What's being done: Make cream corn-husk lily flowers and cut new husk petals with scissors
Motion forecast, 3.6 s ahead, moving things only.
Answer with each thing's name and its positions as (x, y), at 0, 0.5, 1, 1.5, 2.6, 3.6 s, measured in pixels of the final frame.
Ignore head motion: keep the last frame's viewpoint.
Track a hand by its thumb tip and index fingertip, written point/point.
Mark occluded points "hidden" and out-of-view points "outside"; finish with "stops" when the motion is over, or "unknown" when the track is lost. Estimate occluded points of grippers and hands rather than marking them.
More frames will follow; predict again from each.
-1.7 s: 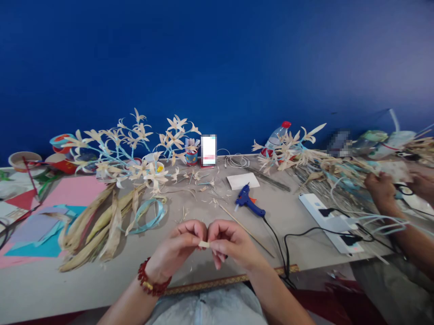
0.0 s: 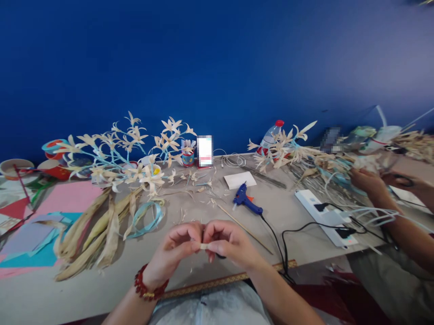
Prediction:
small cream corn-husk petal: (204, 246) (201, 245) (201, 241) (207, 194) hidden hidden
left hand: (199, 242)/(197, 250) (192, 239)/(191, 250) (191, 239)/(192, 250) (185, 224)/(186, 230) (180, 222)/(181, 230) (182, 222)/(184, 227)
right hand: (208, 247)/(208, 245) (216, 240)/(213, 240) (212, 235)/(209, 234) (209, 196)/(209, 198) (202, 186)/(201, 188) (211, 193)/(207, 194)

